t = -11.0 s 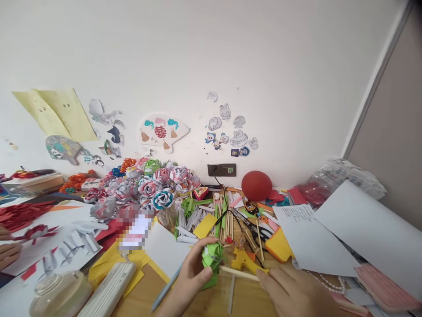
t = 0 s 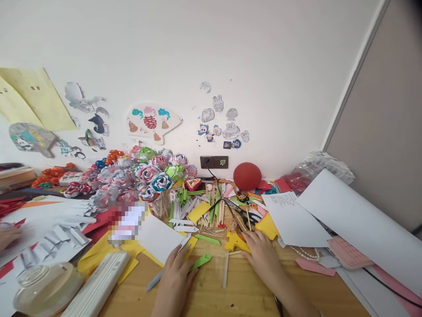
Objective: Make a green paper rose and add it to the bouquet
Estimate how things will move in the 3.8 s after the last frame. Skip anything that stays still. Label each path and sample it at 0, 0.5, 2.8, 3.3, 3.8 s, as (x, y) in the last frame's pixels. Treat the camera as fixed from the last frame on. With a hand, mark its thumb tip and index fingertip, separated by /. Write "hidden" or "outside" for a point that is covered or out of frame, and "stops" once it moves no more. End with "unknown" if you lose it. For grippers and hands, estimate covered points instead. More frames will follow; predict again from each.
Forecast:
folded green paper strip: (201, 262) (217, 257) (229, 246) (223, 242) (226, 239)
left hand: (196, 266)/(197, 263) (211, 262)/(213, 260) (223, 237)/(220, 239) (220, 235)/(216, 236) (218, 234)/(218, 233)
right hand: (245, 249)/(238, 235) (227, 257)/(220, 241) unknown

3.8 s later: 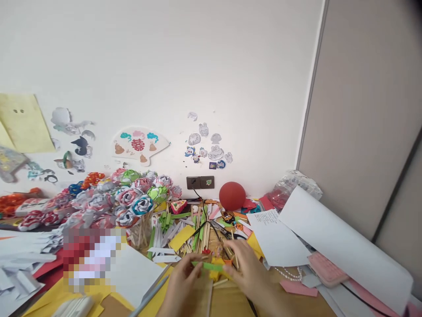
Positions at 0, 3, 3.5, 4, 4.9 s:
folded green paper strip: (211, 267) hidden hidden (213, 235) (210, 227)

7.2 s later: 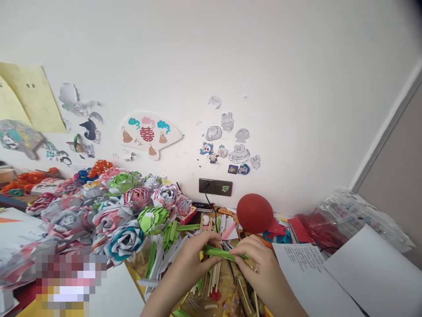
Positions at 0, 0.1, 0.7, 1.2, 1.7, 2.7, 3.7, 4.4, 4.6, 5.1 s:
folded green paper strip: (221, 254) (221, 253) (222, 251) (221, 236) (222, 242) (227, 241) (253, 235) (252, 233) (257, 230) (260, 230)
folded green paper strip: (216, 252) (216, 251) (218, 249) (219, 236) (220, 241) (227, 243) (241, 278) stops
folded green paper strip: hidden hidden hidden hidden hidden hidden hidden (226, 231) (222, 222) (225, 234)
left hand: (218, 258)/(222, 246) (219, 256)/(223, 245) (221, 251)/(221, 233) (221, 229)/(220, 229) (225, 237)/(221, 244) (223, 238)/(217, 249) (174, 227)/(180, 225) (211, 237)/(214, 233) (208, 232)/(211, 226) (210, 232)/(211, 228)
right hand: (240, 253)/(231, 257) (239, 254)/(231, 257) (234, 258)/(227, 256) (232, 251)/(225, 248) (233, 249)/(225, 243) (234, 245)/(228, 241) (250, 237)/(248, 227) (236, 240)/(245, 240) (241, 239)/(248, 240) (248, 237)/(251, 238)

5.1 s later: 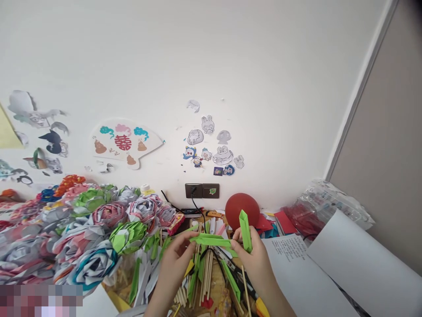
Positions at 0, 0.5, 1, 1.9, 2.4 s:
folded green paper strip: (212, 240) (214, 246) (216, 247) (228, 244) (235, 244)
folded green paper strip: (215, 243) (216, 249) (218, 252) (229, 249) (234, 251)
left hand: (197, 240)/(199, 235) (208, 245)/(207, 240) (212, 242)/(205, 235) (168, 250)/(172, 250) (158, 251)/(160, 246)
right hand: (234, 239)/(237, 240) (232, 249)/(235, 249) (226, 251)/(217, 247) (235, 243)/(230, 243) (245, 245)/(238, 244)

